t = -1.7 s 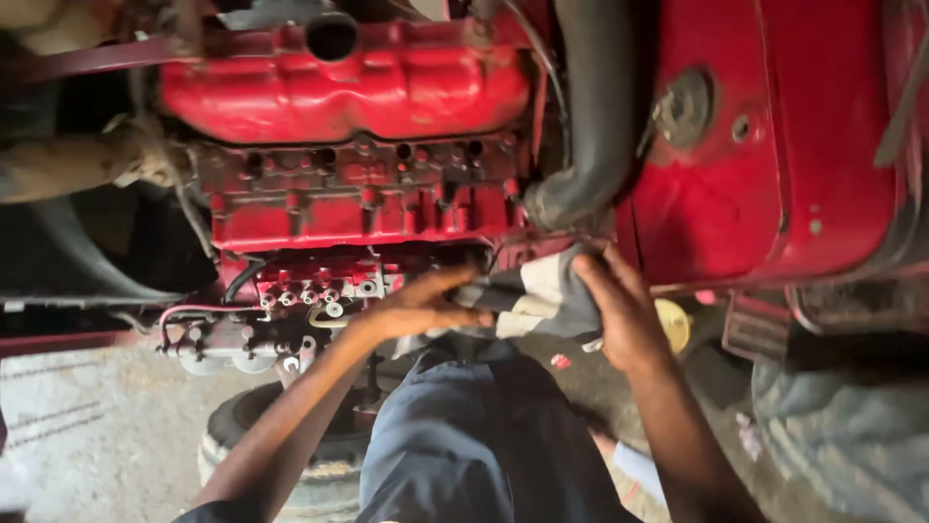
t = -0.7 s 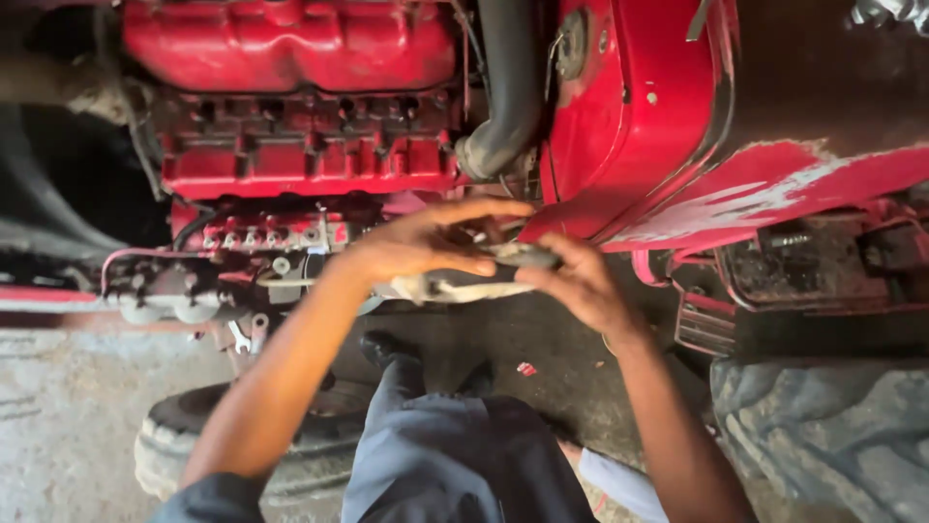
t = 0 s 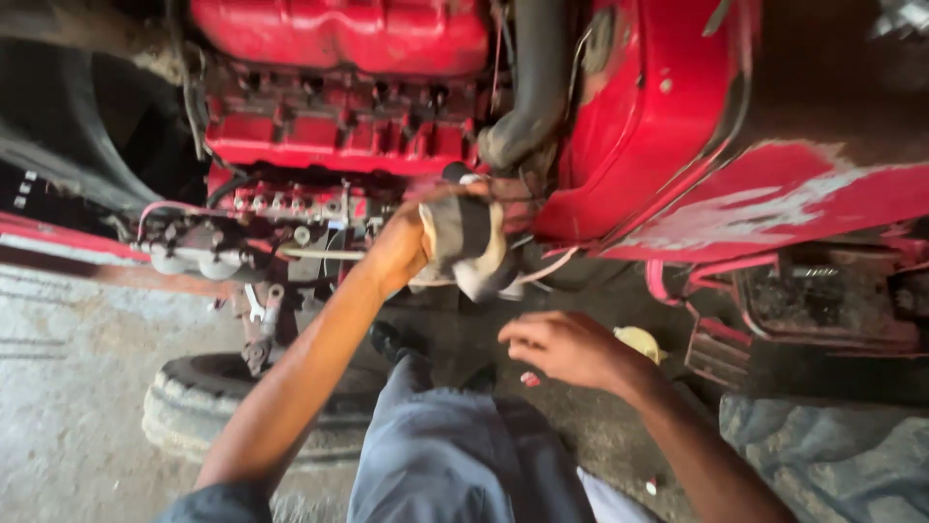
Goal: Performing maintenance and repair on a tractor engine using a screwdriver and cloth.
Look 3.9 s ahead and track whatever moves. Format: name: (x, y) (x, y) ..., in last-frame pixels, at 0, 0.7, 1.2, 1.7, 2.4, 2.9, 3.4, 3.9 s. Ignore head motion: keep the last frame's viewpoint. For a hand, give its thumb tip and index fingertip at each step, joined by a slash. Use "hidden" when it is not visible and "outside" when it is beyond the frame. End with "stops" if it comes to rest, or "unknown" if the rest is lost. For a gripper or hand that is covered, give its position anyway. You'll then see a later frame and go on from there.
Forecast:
grey and cream striped cloth: (467, 244) (413, 285) (368, 205) (390, 193) (397, 175) (400, 183) (401, 184) (400, 176)
long green-handled screwdriver: hidden hidden outside (567, 13) (532, 30) (553, 26) (524, 33) (472, 48)
left hand: (446, 202)/(476, 188) (396, 242)/(439, 218) (386, 168)/(405, 149) (427, 96)/(420, 88) (408, 114)/(414, 90) (431, 104)/(420, 78) (427, 109)/(436, 88) (431, 102)/(427, 88)
right hand: (512, 353)/(506, 345) outside (519, 18)/(522, 11) (480, 38)/(481, 32) (468, 38)/(464, 37) (482, 40)/(480, 36) (469, 52)/(467, 50) (439, 68)/(435, 69)

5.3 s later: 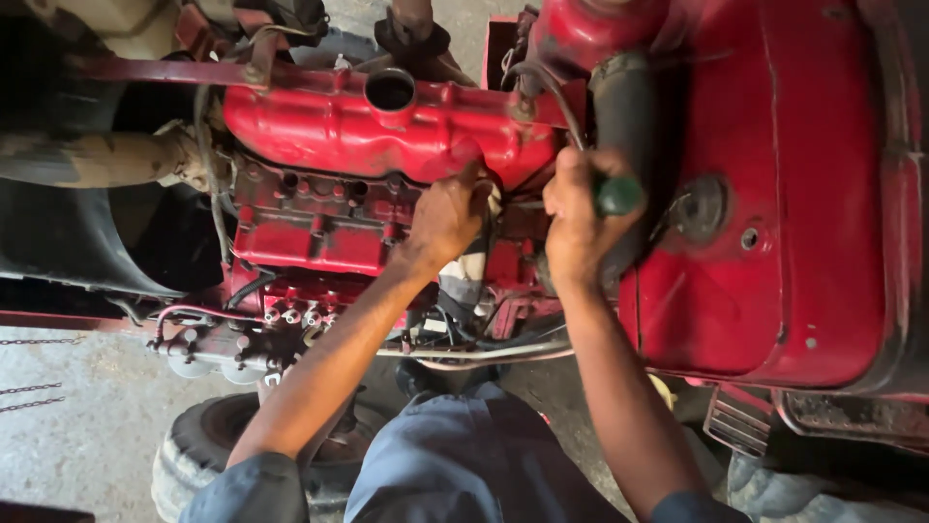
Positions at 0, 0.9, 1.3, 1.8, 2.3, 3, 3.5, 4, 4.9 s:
grey and cream striped cloth: (464, 266) (476, 253) (475, 236) (478, 234) (487, 271) (497, 268) (476, 279) (502, 267) (481, 281)
long green-handled screwdriver: (588, 198) (639, 238) (684, 248) (610, 203) (551, 176) (575, 211) (519, 222) (516, 155) (516, 199)
left hand: (486, 188)/(480, 169) (498, 183)/(511, 161) (524, 267)/(539, 223) (533, 306)/(549, 231) (473, 228)/(474, 211) (496, 213)/(487, 187) (499, 219)/(499, 207) (503, 218)/(503, 190) (527, 213)/(521, 202)
right hand: (572, 157)/(573, 177) (643, 213)/(661, 226) (780, 242)/(783, 249) (629, 161)/(644, 178) (514, 144)/(518, 171) (546, 177)/(549, 191) (470, 208)/(498, 212) (467, 144)/(485, 156) (496, 154)/(530, 189)

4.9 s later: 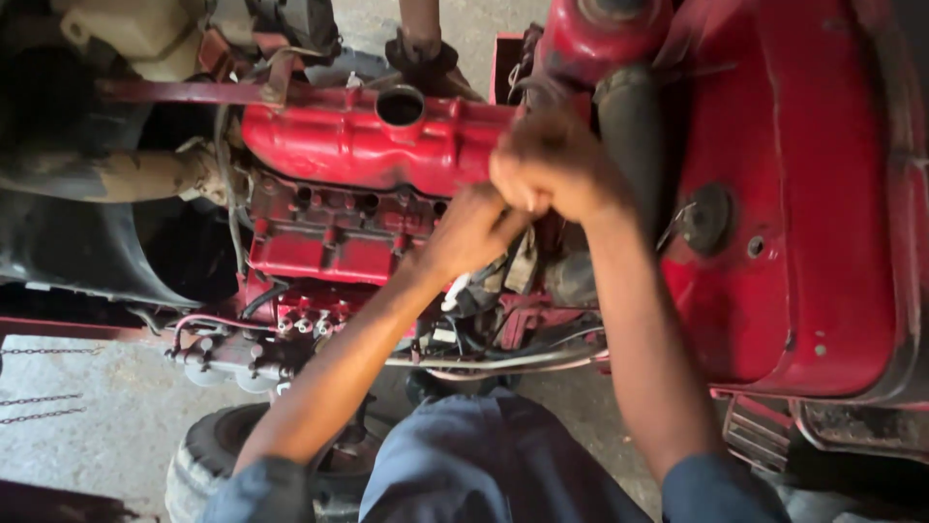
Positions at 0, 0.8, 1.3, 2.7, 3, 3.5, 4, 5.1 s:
grey and cream striped cloth: (486, 279) (483, 289) (475, 298) (482, 271) (488, 265) (417, 341) (421, 332) (389, 314)
long green-handled screwdriver: (520, 196) (560, 219) hidden (740, 316) (748, 332) (601, 376) (543, 359) (507, 344)
left hand: (532, 212)/(526, 202) (549, 225)/(546, 216) (502, 241)/(504, 234) (475, 221)/(501, 203) (476, 229)/(485, 215) (375, 313)/(387, 265) (428, 296)/(429, 250) (311, 275)/(339, 259)
right hand: (501, 152)/(534, 187) (591, 152)/(586, 202) (455, 229)/(464, 245) outside/(923, 387) outside/(926, 379) (607, 269)/(567, 227) (564, 264)/(549, 264) (482, 261)/(495, 267)

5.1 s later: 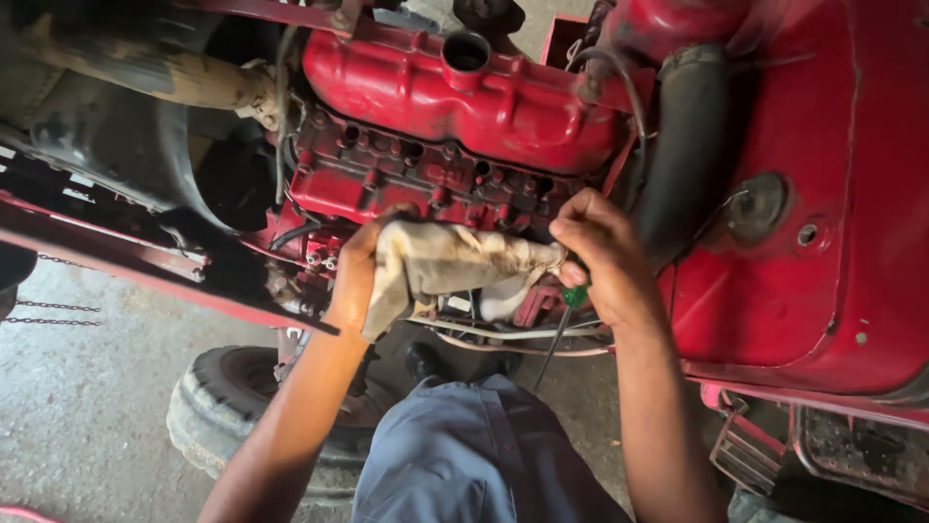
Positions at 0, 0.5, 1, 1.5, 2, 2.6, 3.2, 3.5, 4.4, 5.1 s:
grey and cream striped cloth: (457, 264) (478, 238) (479, 243) (480, 249) (481, 246) (477, 247) (478, 236) (481, 235) (485, 238) (472, 252)
long green-handled screwdriver: (570, 305) (579, 296) (701, 247) (625, 188) (559, 161) (520, 181) (618, 189) (572, 172) (523, 178) hidden
left hand: (386, 219)/(413, 208) (446, 203)/(474, 174) (452, 199)/(490, 154) (462, 199)/(495, 157) (469, 197)/(490, 171) (481, 178)/(477, 166) (461, 157)/(454, 145) (463, 155)/(457, 143) (470, 182)/(473, 169) (494, 205)/(492, 188)
right hand: (557, 224)/(569, 231) (550, 216)/(545, 208) outside/(886, 271) (786, 132)/(755, 122) (631, 83)/(604, 97) (519, 164)/(502, 176) (763, 184)/(705, 194) (625, 127)/(599, 140) (556, 167)/(538, 170) (480, 199)/(467, 207)

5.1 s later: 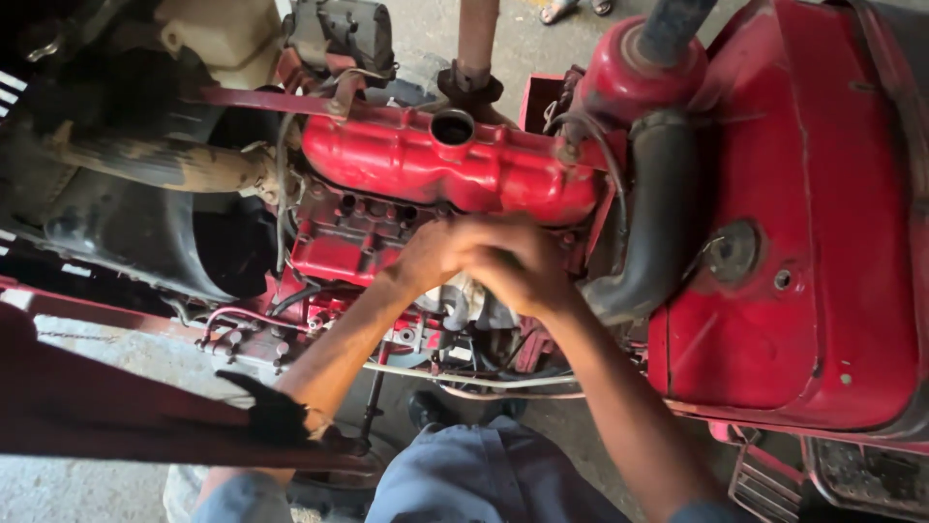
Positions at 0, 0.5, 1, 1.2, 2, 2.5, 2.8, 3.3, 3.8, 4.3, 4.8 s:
grey and cream striped cloth: (464, 299) (466, 300) (470, 292) (465, 295) (469, 281) (460, 278) (454, 279) (455, 277) (451, 282) (461, 285) (462, 280)
long green-handled screwdriver: hidden hidden hidden (515, 200) (531, 220) (483, 217) hidden hidden hidden (499, 189) (503, 219)
left hand: (483, 253)/(480, 236) (470, 231)/(464, 223) (466, 242)/(472, 233) (492, 229)/(496, 210) (454, 226)/(448, 224) (451, 210)/(445, 209) (445, 210)/(446, 206) (445, 215)/(444, 202) (443, 219)/(442, 216) (452, 221)/(449, 216) (444, 218)/(441, 218)
right hand: (469, 255)/(457, 263) (440, 136)/(427, 136) (484, 236)/(471, 253) (517, 159)/(500, 171) (559, 177)/(535, 192) (495, 186)/(480, 204) (483, 195)/(467, 213) (469, 186)/(455, 204) (489, 236)/(473, 248) (509, 109)/(495, 134) (535, 184)/(518, 200)

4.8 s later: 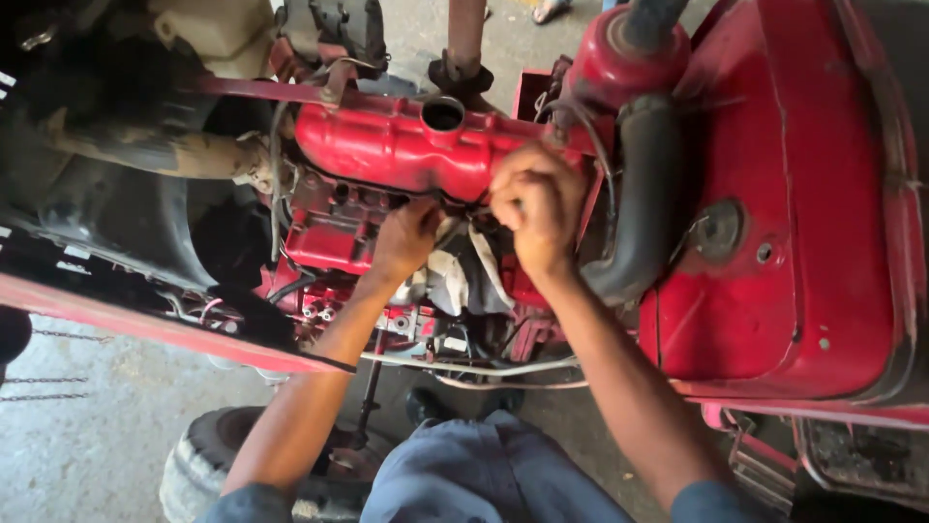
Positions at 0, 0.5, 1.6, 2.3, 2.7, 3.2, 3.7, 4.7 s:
grey and cream striped cloth: (456, 273) (458, 274) (460, 278) (442, 288) (402, 293) (431, 388) (447, 448) (457, 401)
long green-handled screwdriver: (493, 208) (500, 219) (494, 193) (776, 271) (669, 336) (552, 408) (597, 440) (602, 404)
left hand: (439, 211)/(435, 211) (431, 219)/(432, 208) (439, 224)/(438, 219) (423, 247)/(429, 239) (387, 250)/(402, 235) (426, 331)/(435, 335) (447, 393)/(460, 386) (400, 371)/(402, 375)
right hand: (524, 173)/(508, 189) (526, 204)/(512, 209) (516, 133)/(502, 142) (909, 204)/(897, 261) unknown

